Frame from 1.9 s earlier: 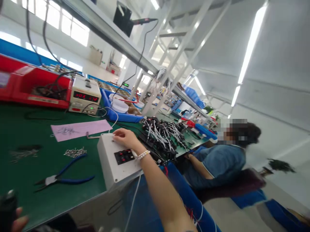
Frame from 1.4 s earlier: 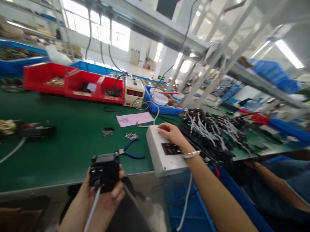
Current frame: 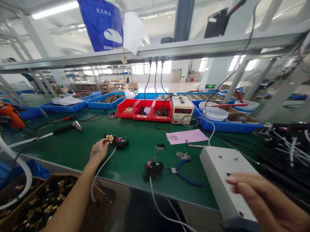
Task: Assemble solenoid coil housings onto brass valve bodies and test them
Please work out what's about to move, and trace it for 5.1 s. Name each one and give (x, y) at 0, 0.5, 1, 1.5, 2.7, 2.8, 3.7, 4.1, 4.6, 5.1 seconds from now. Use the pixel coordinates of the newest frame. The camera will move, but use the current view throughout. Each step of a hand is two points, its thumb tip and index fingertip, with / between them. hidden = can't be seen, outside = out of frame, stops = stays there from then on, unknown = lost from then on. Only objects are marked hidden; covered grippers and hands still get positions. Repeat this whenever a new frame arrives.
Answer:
black coil housing with grey cable: (154, 169) (154, 169) (154, 169) (154, 169) (164, 189) (163, 190) (172, 193) (177, 206) (176, 200) (161, 173)
brass valve body with black cap: (108, 139) (128, 181) (183, 229) (188, 227) (174, 230) (174, 230) (179, 224) outside outside (166, 187)
left hand: (109, 140)/(107, 138) (129, 182)/(122, 169) outside/(179, 207) (152, 197)/(149, 175) (155, 189)/(158, 166) (156, 192)/(159, 166) (174, 227)/(164, 184) outside/(165, 195) outside/(169, 193) (163, 189)/(157, 168)

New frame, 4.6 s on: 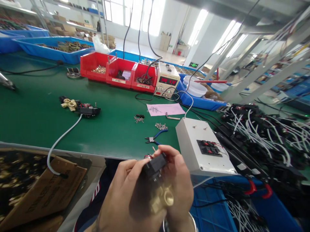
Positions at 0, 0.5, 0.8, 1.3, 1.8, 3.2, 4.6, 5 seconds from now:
black coil housing with grey cable: (155, 164) (139, 141) (140, 142) (138, 143) (135, 149) (136, 156) (129, 142) (130, 143)
brass valve body with black cap: (161, 196) (144, 153) (143, 154) (142, 155) (141, 168) (144, 181) (134, 156) (134, 156)
blue-handled cutting pliers: (156, 139) (156, 139) (156, 139) (156, 139) (156, 139) (156, 139) (159, 152) (148, 149)
small metal retaining clip: hidden hidden hidden (153, 104) (157, 129) (138, 162) hidden hidden
left hand: (154, 193)/(148, 160) (141, 155)/(136, 137) (139, 156)/(137, 137) (138, 157)/(134, 137) (137, 169)/(131, 141) (139, 182)/(134, 146) (133, 158)/(125, 135) (134, 158)/(127, 135)
right hand: (178, 152)/(162, 147) (161, 107)/(162, 105) (155, 103)/(157, 107) (152, 102)/(149, 103) (156, 122)/(155, 123) (145, 156)/(143, 159) (168, 159)/(163, 146) (161, 150)/(151, 143)

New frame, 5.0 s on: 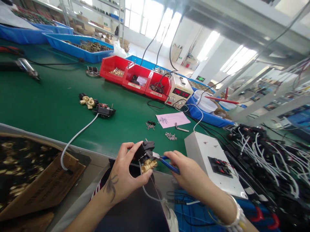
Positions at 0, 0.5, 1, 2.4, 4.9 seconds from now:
black coil housing with grey cable: (145, 150) (146, 150) (147, 150) (153, 155) hidden
brass valve body with black cap: (149, 165) (151, 165) (152, 164) (160, 177) hidden
blue-handled cutting pliers: (164, 160) (191, 147) (191, 150) (172, 157) (172, 157)
left hand: (147, 166)/(143, 142) (149, 167)/(145, 142) (149, 165)/(144, 150) (154, 175)/(151, 171) unknown
right hand: (175, 162)/(167, 154) (184, 145)/(179, 141) (182, 149)/(177, 145) (167, 154)/(167, 140) unknown

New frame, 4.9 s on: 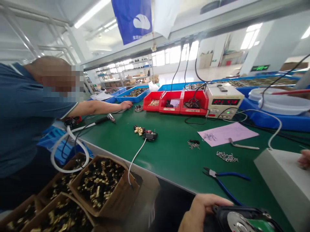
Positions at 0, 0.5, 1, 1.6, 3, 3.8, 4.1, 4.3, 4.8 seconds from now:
black coil housing with grey cable: hidden (204, 188) (207, 194) (207, 194) (209, 194) (187, 201) (184, 202) (183, 205) (181, 204)
small metal retaining clip: hidden (209, 207) (215, 216) (215, 215) (206, 215) hidden hidden hidden hidden

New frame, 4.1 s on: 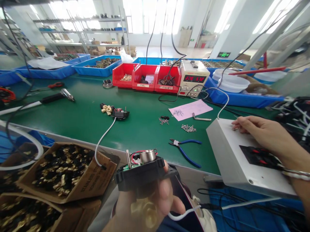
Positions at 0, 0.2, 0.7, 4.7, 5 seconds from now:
black coil housing with grey cable: (141, 171) (138, 176) (135, 175) (140, 167) (135, 170)
brass valve body with black cap: (144, 209) (141, 214) (139, 214) (144, 206) (137, 210)
left hand: (154, 168)/(166, 167) (152, 174)/(167, 169) (149, 165)/(167, 169) (144, 167)/(155, 159) (146, 166)/(161, 164)
right hand: (232, 117)/(233, 126) (230, 121)/(233, 125) (228, 124)/(232, 126) unknown

